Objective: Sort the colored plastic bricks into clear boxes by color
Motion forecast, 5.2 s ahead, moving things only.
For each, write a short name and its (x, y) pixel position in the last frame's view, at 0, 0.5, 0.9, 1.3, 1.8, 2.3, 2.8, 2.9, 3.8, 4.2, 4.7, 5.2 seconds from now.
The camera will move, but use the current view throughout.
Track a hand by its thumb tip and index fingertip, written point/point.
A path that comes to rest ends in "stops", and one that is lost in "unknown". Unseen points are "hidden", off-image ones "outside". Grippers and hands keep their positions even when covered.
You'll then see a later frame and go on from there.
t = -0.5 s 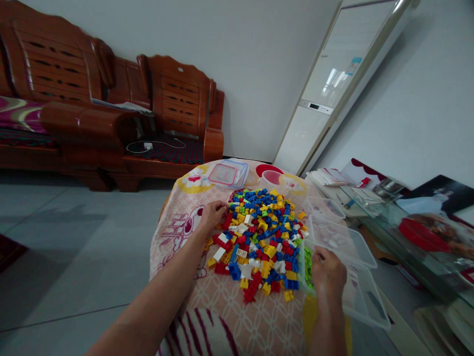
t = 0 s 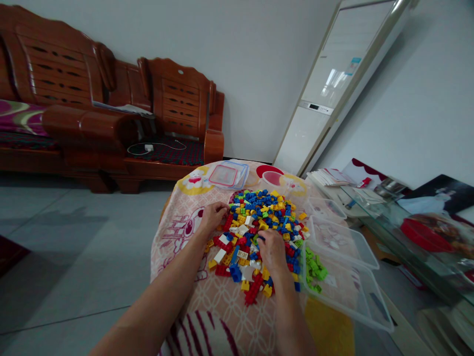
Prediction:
small green brick: hidden hidden (254, 248) (254, 248) (256, 246) (258, 243) (261, 240) (269, 241) hidden hidden hidden hidden
right hand: (259, 240)/(256, 238) (269, 233)/(262, 229) (310, 250)/(304, 243) (283, 242)/(278, 238) (257, 241)/(254, 243) (256, 240)/(253, 242) (265, 241)/(262, 243) (271, 242)/(268, 243) (307, 262)/(303, 259) (303, 265)/(298, 259) (305, 266)/(301, 260) (316, 238)/(312, 237)

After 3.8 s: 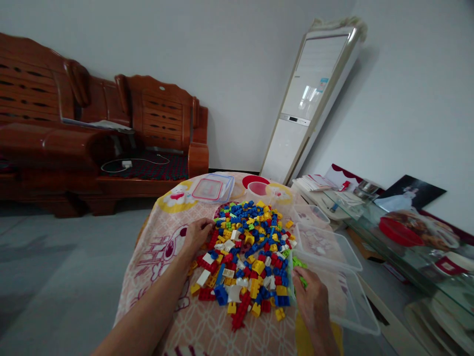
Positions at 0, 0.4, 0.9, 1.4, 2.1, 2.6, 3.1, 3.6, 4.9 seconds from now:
chunky yellow brick: (258, 267) (258, 267) (258, 267) (258, 267) (258, 267) (258, 267) (258, 267) (261, 267) (315, 242)
right hand: (295, 274)/(292, 271) (292, 277)/(288, 272) (294, 278)/(290, 272) (303, 246)/(300, 246) (301, 226)/(300, 219) (301, 223)/(298, 216) (275, 239)/(270, 235) (263, 262)/(260, 258) (256, 285)/(257, 284)

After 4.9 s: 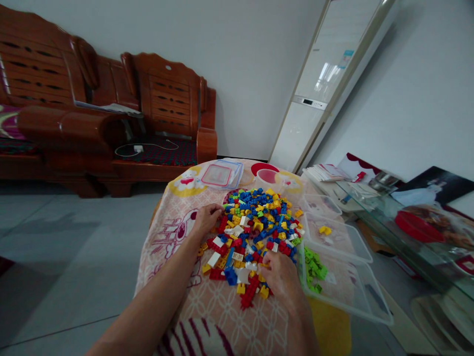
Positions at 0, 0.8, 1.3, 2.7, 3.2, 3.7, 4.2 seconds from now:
right hand: (264, 268)/(265, 268) (325, 236)/(331, 230) (290, 276)/(286, 281) (315, 241)/(316, 235) (283, 272)/(279, 260) (289, 278)/(282, 265) (286, 284)/(278, 272)

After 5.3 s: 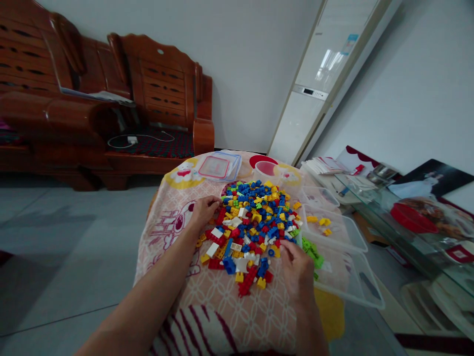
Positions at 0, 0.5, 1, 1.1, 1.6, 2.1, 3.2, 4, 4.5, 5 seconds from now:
flat yellow brick: (276, 251) (285, 250) (293, 248) (307, 243) hidden hidden hidden hidden hidden hidden
small yellow brick: hidden hidden hidden hidden (262, 248) (262, 246) (319, 224) hidden hidden hidden
small yellow brick: hidden hidden hidden hidden hidden hidden hidden hidden (251, 230) (327, 220)
right hand: (285, 247)/(280, 243) (277, 255)/(274, 245) (295, 255)/(293, 248) (308, 249)/(307, 243) (301, 239)/(298, 232) (268, 250)/(265, 246) (328, 228)/(331, 221) (249, 228)/(251, 231) (250, 229)/(251, 230) (321, 216)/(323, 215)

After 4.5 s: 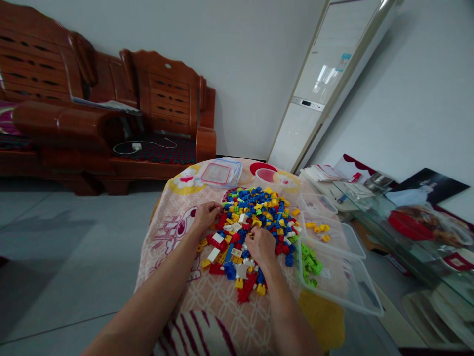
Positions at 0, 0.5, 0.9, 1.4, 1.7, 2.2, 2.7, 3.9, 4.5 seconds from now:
small yellow brick: (251, 236) (325, 226) hidden hidden hidden hidden hidden hidden hidden
right hand: (250, 235)/(251, 236) (319, 222)/(320, 221) (259, 241)/(254, 239) (262, 242)/(258, 239) (256, 243)/(252, 237) (275, 233)/(274, 234) (289, 234)/(285, 232) (251, 261)/(249, 266) (302, 235)/(302, 235)

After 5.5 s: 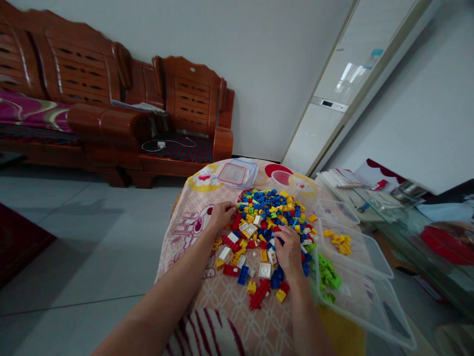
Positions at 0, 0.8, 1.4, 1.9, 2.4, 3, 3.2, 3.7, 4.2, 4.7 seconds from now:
narrow yellow brick: hidden hidden (267, 242) (272, 239) (329, 231) hidden hidden hidden hidden hidden
right hand: (277, 237)/(271, 236) (264, 244)/(259, 240) (269, 243)/(266, 241) (271, 239)/(269, 238) (330, 235)/(332, 228) (259, 243)/(257, 244) (255, 245)/(255, 243) (257, 243)/(255, 244) (270, 239)/(265, 237) (321, 237)/(320, 233)

